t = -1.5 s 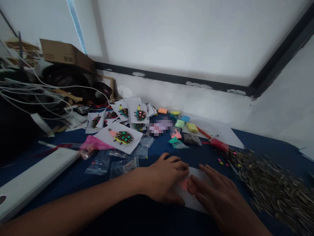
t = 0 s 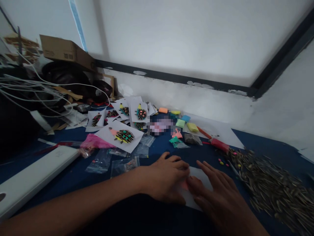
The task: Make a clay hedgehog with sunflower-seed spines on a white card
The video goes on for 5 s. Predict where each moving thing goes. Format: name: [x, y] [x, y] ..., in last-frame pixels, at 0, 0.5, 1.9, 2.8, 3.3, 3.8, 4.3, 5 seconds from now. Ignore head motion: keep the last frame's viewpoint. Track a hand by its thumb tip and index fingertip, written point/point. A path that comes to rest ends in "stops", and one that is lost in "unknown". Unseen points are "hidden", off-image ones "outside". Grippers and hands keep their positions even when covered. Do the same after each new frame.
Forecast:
right hand: [199, 193]/[189, 181] [198, 190]/[188, 179] [198, 192]/[190, 181] [191, 207]/[188, 187] [191, 206]/[187, 186] [192, 210]/[187, 189] [197, 206]/[191, 187] [203, 201]/[195, 183]

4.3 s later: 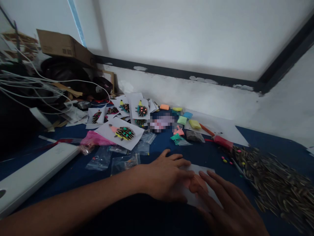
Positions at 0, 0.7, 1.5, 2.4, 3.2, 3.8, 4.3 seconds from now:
right hand: [200, 205]/[193, 186] [206, 200]/[197, 182] [205, 192]/[197, 178] [209, 188]/[200, 176] [204, 190]/[194, 176] [205, 191]/[195, 179] [202, 193]/[193, 178]

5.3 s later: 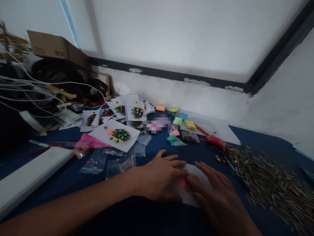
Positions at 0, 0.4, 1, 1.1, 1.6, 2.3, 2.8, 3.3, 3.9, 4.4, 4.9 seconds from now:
left hand: [182, 202]/[192, 176] [182, 202]/[192, 176] [181, 202]/[193, 179] [181, 201]/[192, 178] [181, 203]/[192, 177] [181, 203]/[194, 178] [180, 204]/[191, 173] [180, 204]/[191, 175] [179, 205]/[192, 174] [180, 204]/[192, 169] [179, 203]/[194, 168]
right hand: [195, 190]/[187, 178] [196, 189]/[189, 178] [200, 188]/[190, 178] [199, 190]/[190, 178] [198, 188]/[189, 175] [200, 186]/[190, 175] [197, 189]/[188, 174] [194, 188]/[186, 175] [202, 184]/[194, 173] [200, 182]/[191, 172] [215, 184]/[200, 175]

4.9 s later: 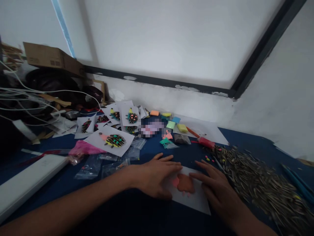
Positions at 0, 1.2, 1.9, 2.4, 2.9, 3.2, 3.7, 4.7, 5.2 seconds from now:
left hand: [170, 201]/[184, 168] [184, 202]/[189, 173] [184, 202]/[191, 174] [184, 207]/[191, 177] [185, 208]/[190, 175] [185, 208]/[190, 173] [184, 206]/[191, 174] [181, 207]/[191, 176] [183, 205]/[190, 171]
right hand: [204, 182]/[191, 175] [210, 192]/[191, 179] [210, 191]/[191, 184] [209, 191]/[194, 179] [207, 192]/[190, 177] [198, 190]/[190, 177] [198, 195]/[189, 187] [200, 196]/[189, 183] [192, 210]/[181, 185]

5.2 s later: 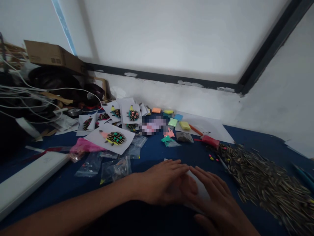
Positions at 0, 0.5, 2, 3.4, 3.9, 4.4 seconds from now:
left hand: [184, 207]/[192, 171] [186, 206]/[192, 174] [180, 201]/[191, 172] stops
right hand: [194, 211]/[182, 186] [188, 214]/[179, 187] [196, 198]/[185, 181] [204, 202]/[192, 188] [206, 198]/[193, 183] [204, 193]/[190, 180]

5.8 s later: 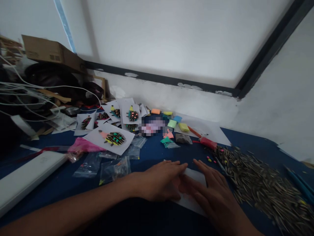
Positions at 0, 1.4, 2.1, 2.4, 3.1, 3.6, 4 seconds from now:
right hand: [193, 190]/[182, 174] [197, 197]/[190, 177] [201, 202]/[189, 187] [205, 203]/[193, 188] [203, 208]/[190, 194] [204, 204]/[192, 187] [205, 203]/[193, 189]

